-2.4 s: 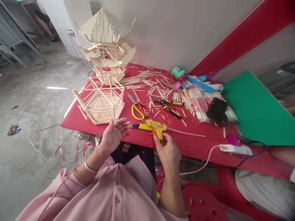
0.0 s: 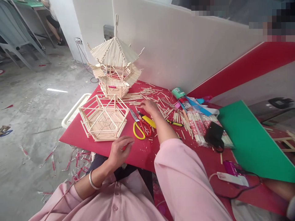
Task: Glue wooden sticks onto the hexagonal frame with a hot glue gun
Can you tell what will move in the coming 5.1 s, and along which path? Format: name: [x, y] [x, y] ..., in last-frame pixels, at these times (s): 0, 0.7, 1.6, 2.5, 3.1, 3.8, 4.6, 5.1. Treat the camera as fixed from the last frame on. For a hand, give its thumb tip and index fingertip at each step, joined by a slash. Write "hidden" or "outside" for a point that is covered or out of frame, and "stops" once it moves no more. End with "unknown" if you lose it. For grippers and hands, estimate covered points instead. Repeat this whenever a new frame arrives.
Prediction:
black and yellow pliers: [172, 123] [172, 123] [172, 123] [172, 123] [172, 123] [172, 123] [166, 124] [167, 124]
short wooden stick: hidden [119, 145] [105, 140] [105, 140] [114, 141] [131, 150] [129, 144] [128, 146]
left hand: [131, 142]/[135, 143] [119, 144]/[120, 143] [101, 136]/[102, 145] [102, 136]/[103, 146] [111, 140]/[110, 150] [137, 155]/[133, 159] [134, 144]/[133, 143] [133, 146]/[132, 144]
right hand: [142, 106]/[140, 105] [124, 146]/[124, 148] [108, 136]/[108, 144] [108, 136]/[108, 146] [116, 140]/[116, 149] [136, 147]/[131, 148] [173, 132]/[171, 120] [172, 135]/[171, 120]

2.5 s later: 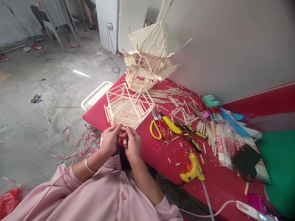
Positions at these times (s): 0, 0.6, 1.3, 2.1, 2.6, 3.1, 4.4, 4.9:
black and yellow pliers: [189, 134] [189, 134] [189, 134] [187, 131] [188, 131] [214, 131] [146, 177] hidden
short wooden stick: [124, 128] [133, 131] [149, 145] [147, 138] [147, 140] [146, 141] [151, 163] [151, 164]
left hand: [123, 123]/[120, 133] [131, 130]/[127, 139] [155, 152]/[148, 155] [155, 140]/[151, 139] [153, 142]/[149, 140] [152, 142]/[149, 141] [151, 162]/[148, 171] [153, 163]/[151, 171]
right hand: [127, 125]/[125, 134] [136, 131]/[132, 139] [155, 143]/[147, 143] [194, 141]/[194, 128] [190, 144]/[194, 128] [204, 143]/[212, 134] [137, 185]/[141, 176] unknown

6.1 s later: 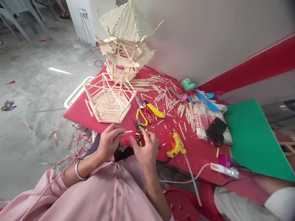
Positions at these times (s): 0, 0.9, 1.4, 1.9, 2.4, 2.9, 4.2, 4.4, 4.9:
yellow hot glue gun: [177, 146] [177, 146] [177, 146] [177, 146] [177, 146] [177, 146] [178, 144] [181, 145] [159, 143]
short wooden stick: [127, 132] [111, 119] [111, 120] [113, 120] [113, 120] [113, 119] [111, 118] stops
left hand: [123, 132]/[126, 133] [108, 115]/[109, 123] stops
right hand: [131, 137]/[138, 130] [117, 117]/[114, 126] [116, 118]/[114, 127] [118, 122]/[119, 123] [118, 121]/[122, 118] [119, 119]/[121, 118] [172, 147]/[174, 154] [175, 150]/[177, 154] [143, 148]/[150, 150]

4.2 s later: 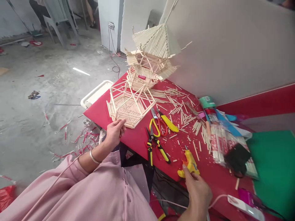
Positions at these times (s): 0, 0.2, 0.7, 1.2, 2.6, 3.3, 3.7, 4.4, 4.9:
yellow hot glue gun: [190, 164] [193, 166] [172, 158] [134, 125] [136, 127] [152, 134] [152, 134] [169, 142] [189, 166]
short wooden stick: [128, 123] [127, 123] [127, 122] [121, 121] [123, 122] [128, 122] stops
right hand: [183, 166]/[185, 174] [186, 169]/[189, 174] [159, 160]/[164, 163] [133, 129]/[139, 123] [135, 130]/[141, 126] [152, 139]/[155, 135] [152, 139]/[155, 138] [159, 143]/[165, 150] [184, 166]/[181, 168]

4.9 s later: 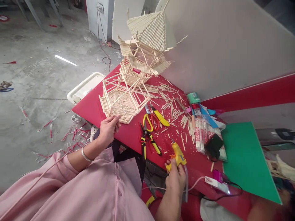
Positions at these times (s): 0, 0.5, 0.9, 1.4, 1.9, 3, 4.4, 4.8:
right hand: [174, 157]/[171, 159] [151, 133]/[153, 128] [129, 119]/[134, 114] [126, 118]/[131, 115] [126, 118]/[131, 115] [125, 118]/[129, 119] [126, 116]/[128, 114] [126, 116]/[128, 113]

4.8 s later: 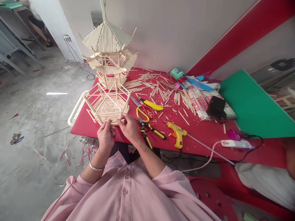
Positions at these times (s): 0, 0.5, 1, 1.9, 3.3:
short wooden stick: [114, 121] [119, 125] [120, 130] stops
left hand: [112, 119]/[112, 124] [114, 122]/[113, 123] [119, 129]/[118, 134] [122, 132]/[122, 133] [120, 133]/[121, 133]
right hand: [117, 119]/[119, 115] [125, 129]/[124, 125] [124, 134]/[120, 131] [124, 132]/[123, 123] [124, 135]/[121, 122]

